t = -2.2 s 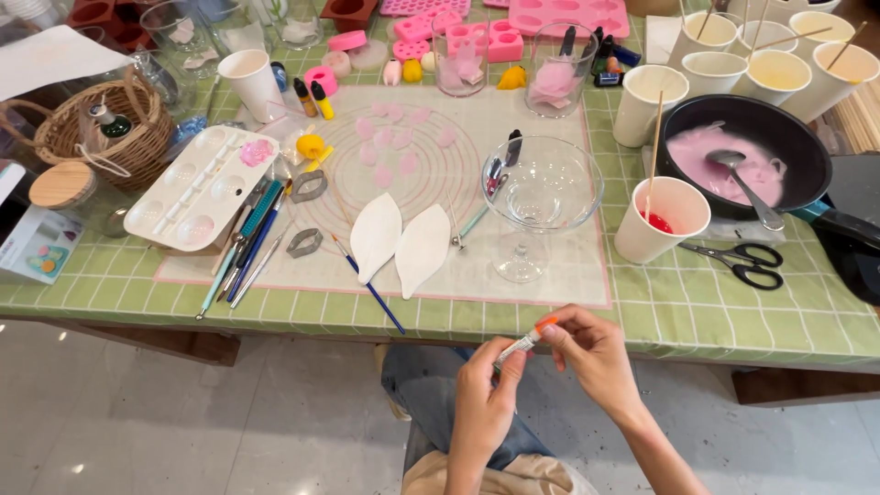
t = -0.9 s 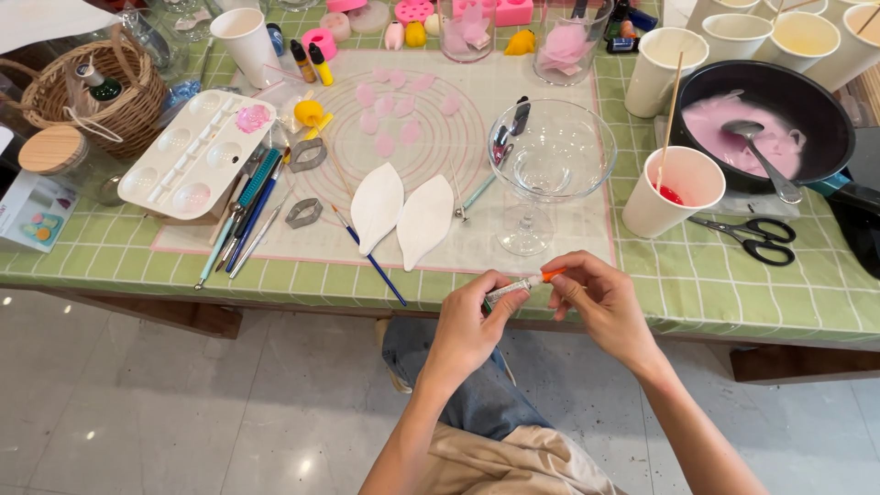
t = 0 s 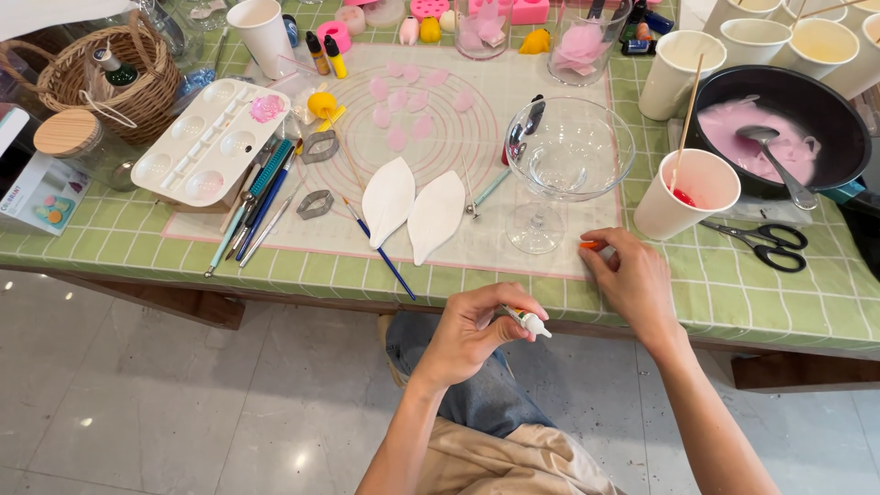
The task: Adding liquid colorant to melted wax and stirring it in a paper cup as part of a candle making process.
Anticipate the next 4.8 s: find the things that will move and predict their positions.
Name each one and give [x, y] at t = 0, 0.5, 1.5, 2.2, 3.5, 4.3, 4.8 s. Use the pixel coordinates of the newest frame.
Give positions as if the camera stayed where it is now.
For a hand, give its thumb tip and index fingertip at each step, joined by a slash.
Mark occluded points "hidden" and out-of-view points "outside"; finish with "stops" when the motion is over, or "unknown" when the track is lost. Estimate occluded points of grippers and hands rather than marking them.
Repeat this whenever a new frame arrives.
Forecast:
small glue tube with white nozzle: [527, 322] [526, 293] [540, 287] [597, 311] [566, 256] [578, 256] [609, 295]
small orange cap: [590, 245] [592, 251] [597, 263] stops
black-handled scissors: [759, 241] [759, 241] [759, 241] [759, 241] [784, 253] [754, 324] [690, 331]
left hand: [527, 327]/[538, 315] [526, 301]/[531, 287] [544, 296]/[548, 286] [583, 299]/[605, 337] [575, 255]/[572, 253] [580, 257]/[593, 250] [620, 299]/[628, 289]
right hand: [585, 253]/[588, 238] [595, 261]/[586, 251] [594, 281]/[576, 279] [797, 277]/[818, 247] [786, 271]/[803, 256] [724, 352]/[723, 345] [661, 370]/[684, 349]

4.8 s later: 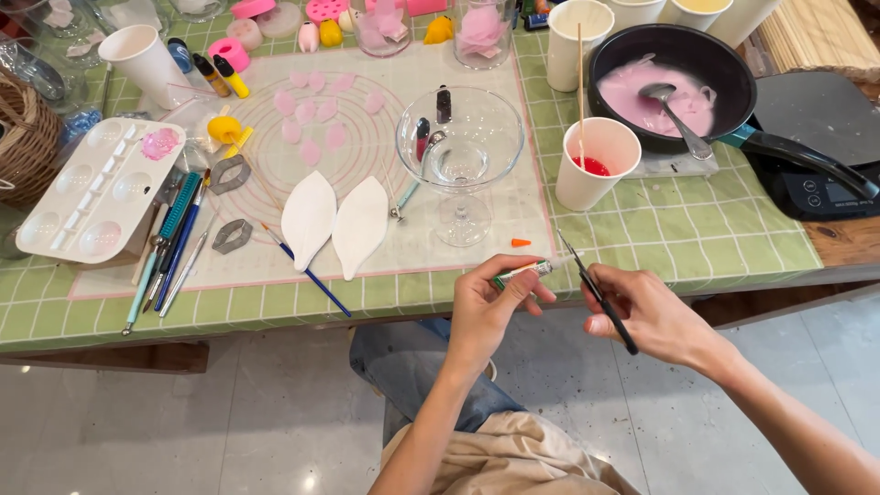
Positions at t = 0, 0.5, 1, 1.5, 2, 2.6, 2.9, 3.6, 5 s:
small glue tube with white nozzle: [525, 272] [515, 271] [528, 272] [528, 282] [539, 287] [553, 283] [544, 280] [531, 281] [566, 267]
black-handled scissors: [598, 294] [593, 295] [580, 294] [577, 298] [584, 314] [594, 317] [592, 322] [607, 300] [683, 225]
left hand: [534, 274]/[543, 262] [521, 278]/[525, 259] [539, 281]/[534, 273] [539, 284]/[547, 264] [542, 291]/[542, 286] [554, 288]/[558, 277] [547, 283]/[545, 273] [546, 282]/[548, 276] [574, 274]/[576, 274]
right hand: [583, 335]/[608, 308] [574, 324]/[624, 320] [561, 322]/[608, 310] [555, 347]/[592, 298] [563, 352]/[619, 331] [567, 341]/[611, 332] [569, 343]/[626, 348] [605, 308]/[617, 348] [598, 277]/[590, 263]

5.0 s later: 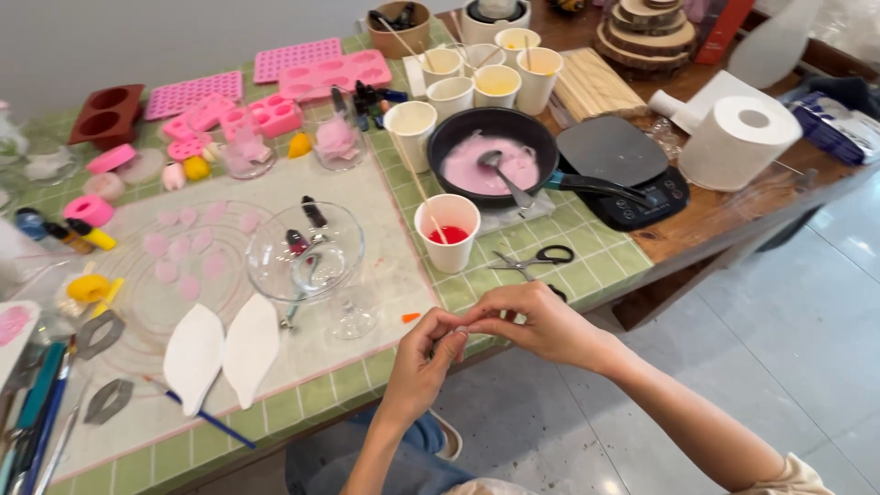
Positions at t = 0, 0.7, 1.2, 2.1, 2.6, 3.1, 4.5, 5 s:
small glue tube with white nozzle: [451, 330] [371, 365] [321, 398] [353, 371] [414, 344] [456, 308] [598, 274] [586, 279]
left hand: [462, 333]/[465, 333] [389, 362]/[394, 357] [329, 392]/[349, 390] [361, 376]/[361, 366] [428, 350]/[418, 334] [475, 310]/[470, 298] [610, 286]/[610, 266] [603, 290]/[600, 273]
right hand: [474, 332]/[466, 321] [402, 354]/[395, 345] [349, 372]/[341, 364] [389, 350]/[387, 346] [444, 338]/[445, 338] [524, 298]/[520, 297] [632, 256]/[622, 250] [623, 254]/[608, 250]

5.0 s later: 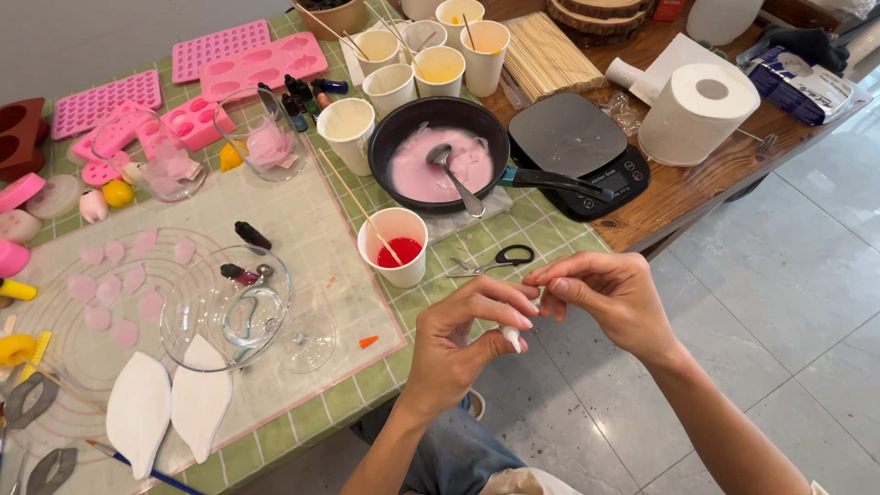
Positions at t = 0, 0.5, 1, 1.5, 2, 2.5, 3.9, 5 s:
small glue tube with white nozzle: [509, 334] [500, 340] [328, 386] [196, 479] outside outside [185, 313] [188, 311]
white candle wick with metal tab: hidden hidden hidden hidden [170, 388] [203, 381] [253, 166] [238, 177]
left hand: [527, 346]/[522, 328] [515, 350]/[514, 335] [339, 396]/[324, 384] [207, 484]/[205, 466] outside outside [193, 325]/[170, 327] [194, 324]/[167, 329]
right hand: [558, 283]/[542, 278] [552, 275]/[532, 258] [508, 270]/[494, 278] [406, 356]/[385, 328] [216, 430]/[212, 416] [214, 398]/[223, 393] [267, 198]/[250, 202] [251, 231]/[240, 235]

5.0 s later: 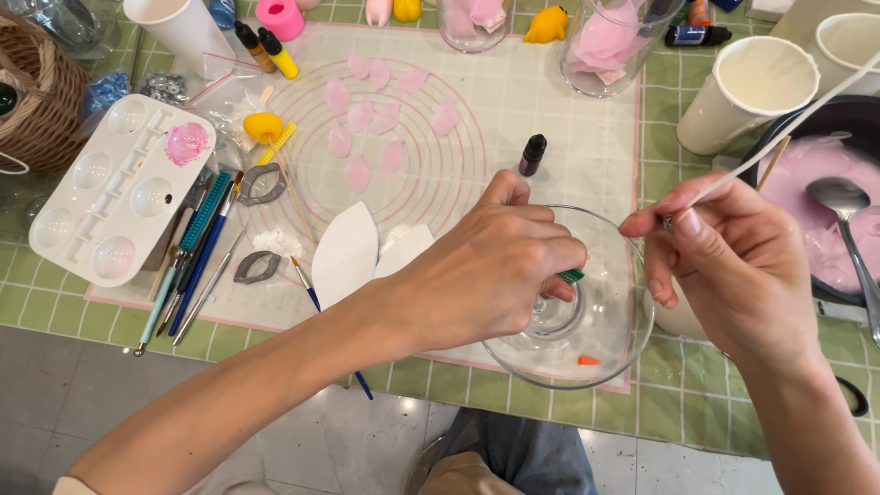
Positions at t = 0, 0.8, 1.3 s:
left hand: [560, 290]/[540, 285] [539, 303]/[545, 288] [549, 303]/[537, 287]
right hand: [691, 214]/[670, 209] [695, 217]/[677, 218] [706, 217]/[687, 218]

